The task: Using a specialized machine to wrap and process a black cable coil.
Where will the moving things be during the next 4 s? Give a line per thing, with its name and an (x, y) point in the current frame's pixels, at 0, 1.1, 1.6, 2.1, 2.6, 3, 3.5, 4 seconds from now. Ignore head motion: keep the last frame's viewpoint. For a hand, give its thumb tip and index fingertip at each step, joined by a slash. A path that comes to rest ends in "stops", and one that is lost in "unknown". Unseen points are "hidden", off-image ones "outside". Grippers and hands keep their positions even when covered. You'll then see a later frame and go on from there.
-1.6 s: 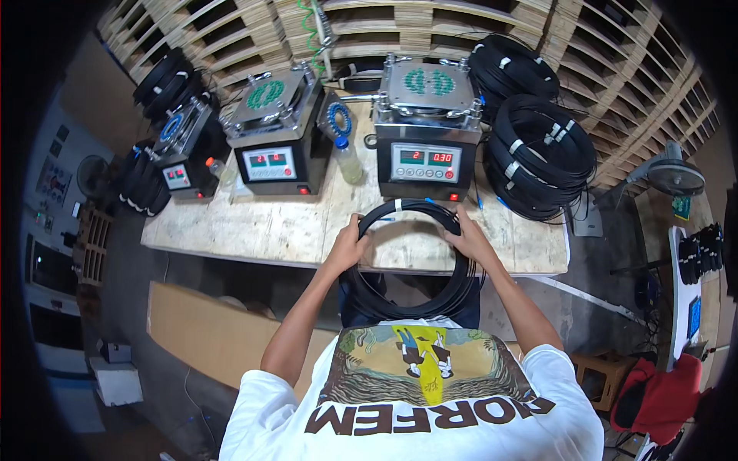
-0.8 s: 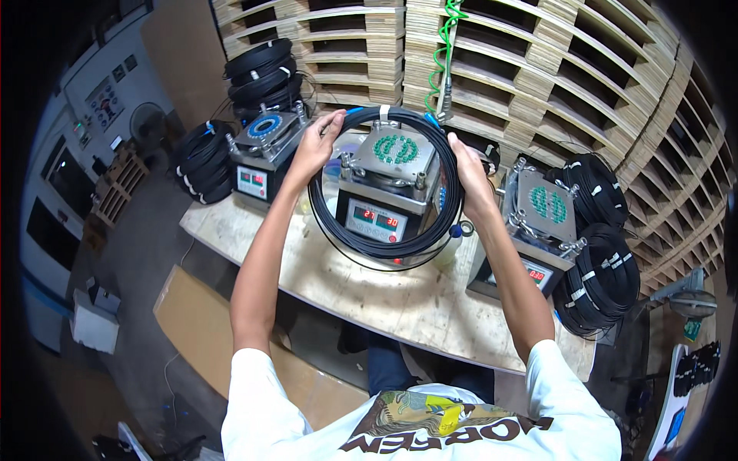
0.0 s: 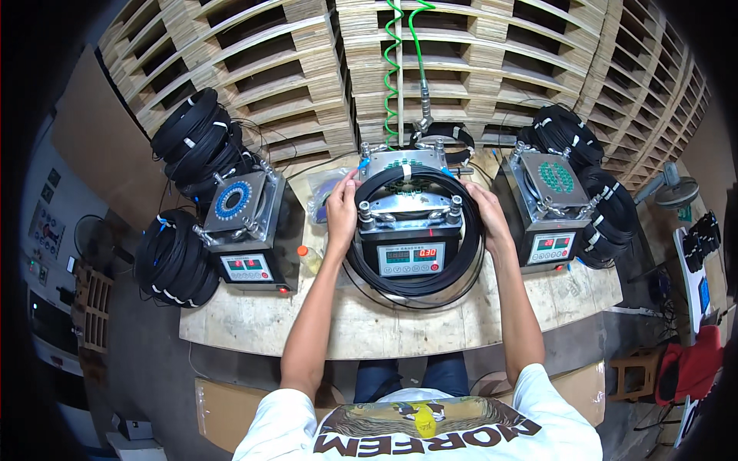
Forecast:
left hand: (351, 181)/(354, 172) (375, 151)/(373, 148) (393, 156)/(390, 151) (391, 151)/(386, 148) (396, 153)/(392, 150) (399, 157)/(395, 152) (409, 137)/(404, 148) (408, 141)/(405, 151)
right hand: (469, 186)/(458, 184) (425, 148)/(420, 145) (431, 155)/(429, 155) (418, 151)/(418, 154) (417, 163)/(418, 155) (415, 159)/(419, 153) (417, 143)/(428, 143) (448, 132)/(444, 129)

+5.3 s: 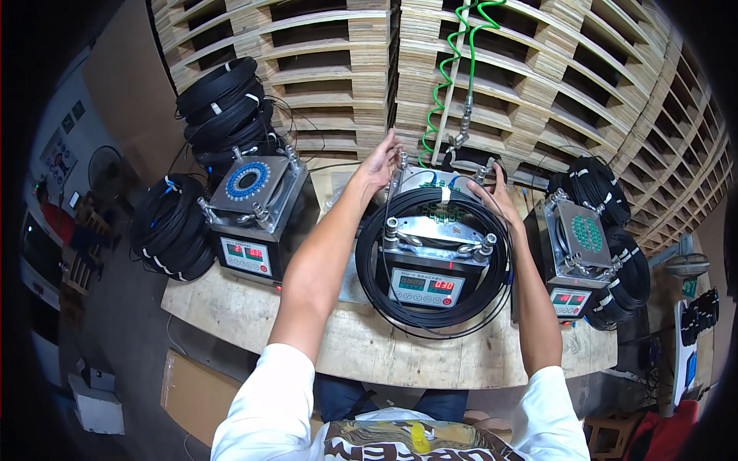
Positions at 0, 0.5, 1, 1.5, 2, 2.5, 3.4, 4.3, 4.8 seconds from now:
left hand: (390, 130)/(403, 140) (389, 147)/(389, 151) (387, 146)/(379, 140) (414, 203)/(397, 172) (395, 244)/(378, 212) (380, 239)/(372, 235) (376, 237)/(369, 237) (370, 232)/(369, 232) (384, 246)/(360, 221)
right hand: (467, 186)/(496, 164) (471, 185)/(498, 163) (463, 183)/(492, 160) (493, 189)/(509, 168) (500, 252)/(502, 232) unknown

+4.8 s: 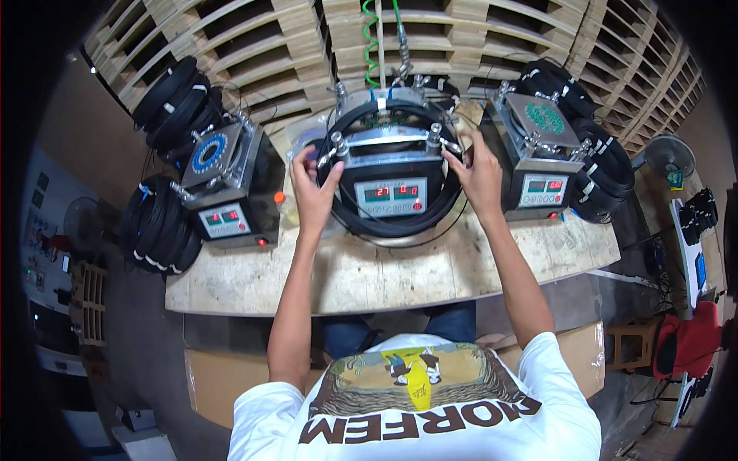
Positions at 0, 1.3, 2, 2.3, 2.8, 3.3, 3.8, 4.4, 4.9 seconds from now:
left hand: (340, 165)/(314, 150) (301, 163)/(321, 150) (305, 145)/(301, 140) (327, 81)/(329, 91) (333, 82)/(329, 90) (338, 73)/(332, 91) (331, 74)/(344, 93) (323, 73)/(341, 88) (313, 76)/(331, 96)
right hand: (450, 154)/(464, 142) (486, 160)/(482, 147) (470, 122)/(472, 129) (437, 75)/(435, 82) (431, 62)/(434, 75) (427, 63)/(431, 70) (434, 70)/(430, 85) (446, 65)/(435, 75) (452, 65)/(441, 69)

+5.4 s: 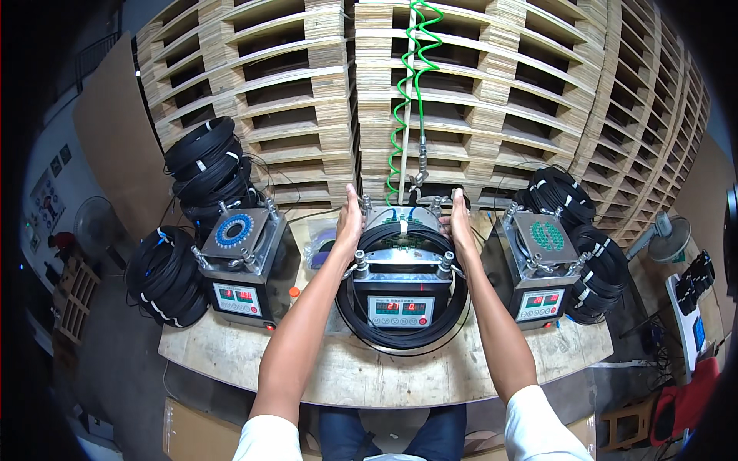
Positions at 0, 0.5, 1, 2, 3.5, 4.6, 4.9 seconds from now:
right hand: (458, 191)/(458, 191) (458, 191)/(455, 192) (452, 194)/(446, 194) (449, 194)/(450, 195) (452, 192)/(445, 196) stops

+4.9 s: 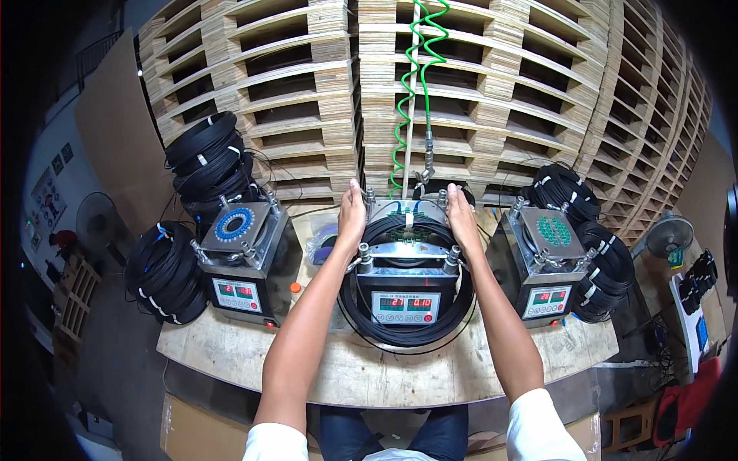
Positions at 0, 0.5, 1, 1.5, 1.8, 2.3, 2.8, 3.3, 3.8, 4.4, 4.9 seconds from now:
left hand: (353, 182)/(354, 192) (359, 180)/(358, 190) (355, 180)/(353, 191) (358, 182)/(359, 194) (358, 181)/(357, 192) (359, 183)/(356, 195) (357, 183)/(365, 202) (359, 183)/(358, 195) (358, 185)/(360, 199) (359, 185)/(365, 205) (361, 185)/(369, 205)
right hand: (453, 187)/(451, 187) (462, 185)/(457, 186) (458, 186)/(456, 186) (455, 187)/(453, 188) (458, 186)/(456, 185) (456, 186)/(456, 186) (453, 186)/(453, 188) (458, 185)/(454, 190) (460, 185)/(452, 191) (460, 188)/(453, 198) (459, 190)/(454, 202)

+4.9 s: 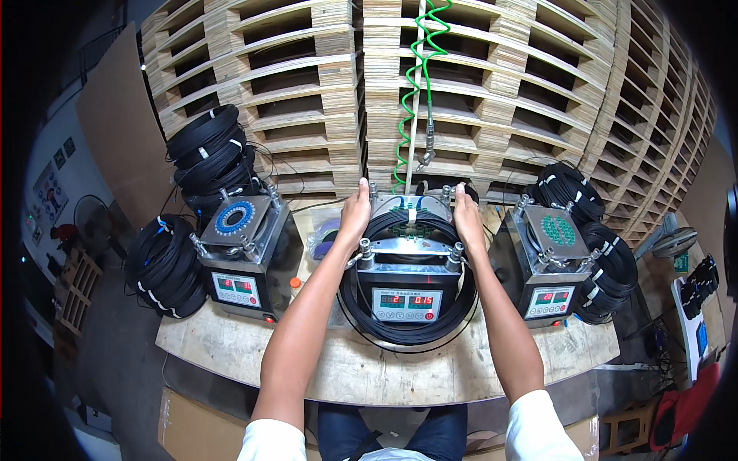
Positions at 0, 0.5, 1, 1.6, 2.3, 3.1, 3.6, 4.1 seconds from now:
left hand: (361, 180)/(369, 200) (362, 180)/(369, 205) (366, 183)/(363, 197) (370, 183)/(359, 191) (373, 181)/(355, 189) (370, 181)/(362, 193) (367, 183)/(364, 196) (364, 182)/(366, 199)

